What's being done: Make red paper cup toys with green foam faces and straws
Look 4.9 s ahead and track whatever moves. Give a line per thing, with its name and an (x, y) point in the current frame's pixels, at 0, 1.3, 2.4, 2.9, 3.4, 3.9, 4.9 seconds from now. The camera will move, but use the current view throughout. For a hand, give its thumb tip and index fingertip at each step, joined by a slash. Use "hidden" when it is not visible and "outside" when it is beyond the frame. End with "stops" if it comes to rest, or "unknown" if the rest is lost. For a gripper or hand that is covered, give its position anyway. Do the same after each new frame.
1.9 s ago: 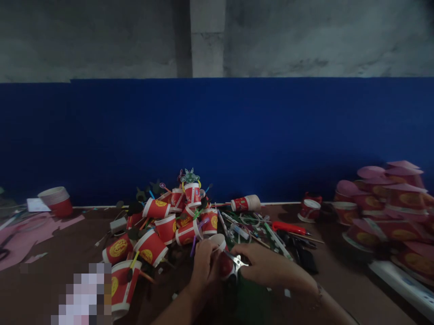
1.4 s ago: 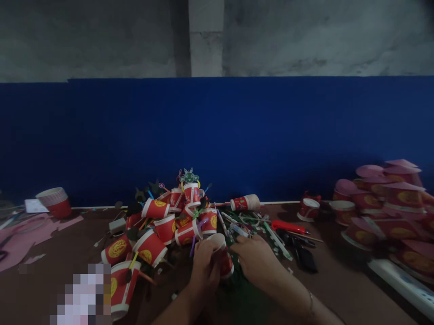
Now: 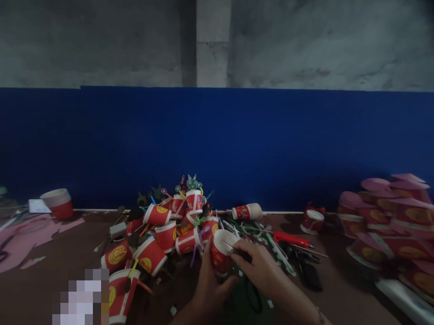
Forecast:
red paper cup: (223, 251) (219, 253) (209, 251) stops
wooden stick: hidden hidden (264, 249) (252, 256) (237, 264) (231, 266) (224, 268)
left hand: (231, 273)/(214, 239) (225, 263)/(211, 239) (215, 251)/(205, 238) (216, 251)/(205, 237) (221, 260)/(208, 239) (225, 263)/(208, 239) (224, 264)/(208, 239)
right hand: (236, 256)/(232, 259) (263, 246)/(256, 245) (283, 261)/(274, 272) unknown

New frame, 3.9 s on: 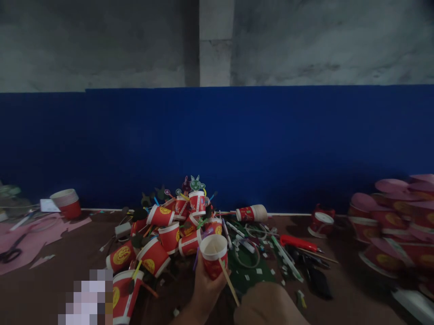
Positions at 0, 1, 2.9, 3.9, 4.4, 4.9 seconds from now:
red paper cup: (214, 255) (214, 257) (213, 256) (215, 256) (220, 257) (228, 266)
black-handled scissors: (250, 300) (250, 300) (250, 300) (241, 288) (249, 263) (246, 272)
wooden stick: (232, 283) (226, 281) hidden (273, 252) stops
left hand: (228, 268)/(211, 243) (227, 269)/(210, 242) (227, 264)/(211, 243) (223, 262)/(209, 244) (226, 265)/(214, 245) (240, 282)/(226, 253)

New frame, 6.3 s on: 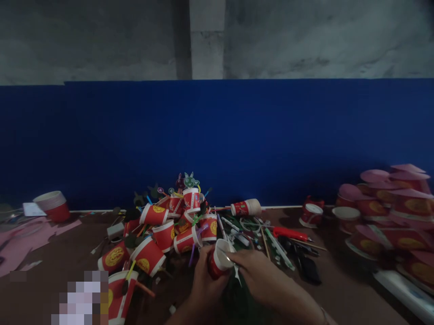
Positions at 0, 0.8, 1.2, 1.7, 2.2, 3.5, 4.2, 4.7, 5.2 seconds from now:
red paper cup: (221, 258) (220, 258) (222, 264) (219, 256) (214, 254) (215, 254) (216, 255) (221, 268) (220, 266)
black-handled scissors: (236, 269) (235, 271) (237, 271) (241, 271) (247, 298) stops
wooden stick: (267, 247) (267, 247) (267, 247) (267, 247) (267, 247) (246, 242) (227, 271) (227, 283) (217, 288)
left hand: (230, 268)/(221, 248) (228, 267)/(220, 247) (229, 272)/(225, 254) (224, 261)/(218, 248) (221, 260)/(209, 241) (227, 266)/(214, 243) (230, 269)/(219, 249) (242, 292)/(231, 259) unknown
right hand: (244, 271)/(221, 257) (243, 274)/(221, 262) (243, 273)/(221, 261) (256, 277)/(235, 274) (261, 257)/(255, 259) (253, 240)/(248, 247) (239, 265)/(239, 280) (228, 271)/(224, 275) (243, 264)/(234, 271)

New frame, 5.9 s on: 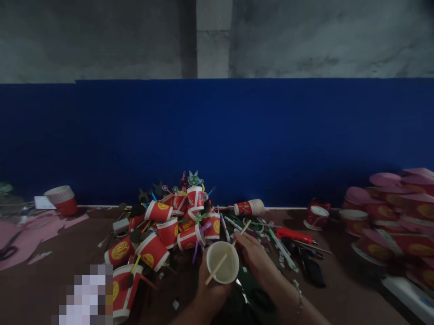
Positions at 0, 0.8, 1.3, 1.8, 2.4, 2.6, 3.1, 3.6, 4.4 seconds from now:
red paper cup: (222, 263) (224, 261) (228, 267) (230, 267) (229, 268) (228, 266) (225, 258) (233, 265) (237, 273)
wooden stick: (228, 253) (244, 230) (239, 240) (239, 241) (239, 240) (238, 241) (242, 232) (241, 242) (234, 249)
left hand: (236, 278)/(221, 246) (234, 272)/(221, 246) (237, 278)/(224, 251) (232, 277)/(223, 251) (233, 275)/(221, 250) (233, 275)/(222, 251) (233, 274)/(219, 244) (244, 291)/(228, 247) (245, 298)/(239, 258)
right hand: (236, 231)/(235, 241) (238, 240)/(239, 240) (234, 251)/(234, 252) (237, 250)/(234, 251) (236, 250)/(234, 252) (236, 248)/(236, 254) (236, 246)/(233, 239) (243, 248)/(241, 253) (241, 249)/(236, 257)

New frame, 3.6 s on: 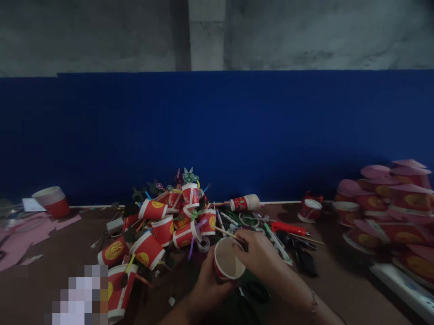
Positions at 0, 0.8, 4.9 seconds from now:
red paper cup: (229, 260) (233, 267) (196, 233)
black-handled scissors: (250, 291) (250, 291) (228, 267)
wooden stick: (236, 237) (229, 245) hidden
left hand: (239, 284)/(224, 242) (240, 292)/(234, 253) (194, 235)/(209, 235)
right hand: (238, 243)/(237, 248) (236, 244)/(231, 252) (219, 251)/(208, 266)

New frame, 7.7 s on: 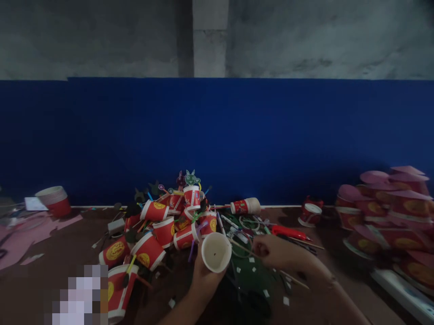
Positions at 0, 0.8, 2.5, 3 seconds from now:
wooden stick: (264, 262) (255, 243) (253, 249) (250, 248)
right hand: (261, 260)/(251, 250) (235, 244)/(234, 253) (233, 248)/(231, 257) (232, 248)/(229, 255)

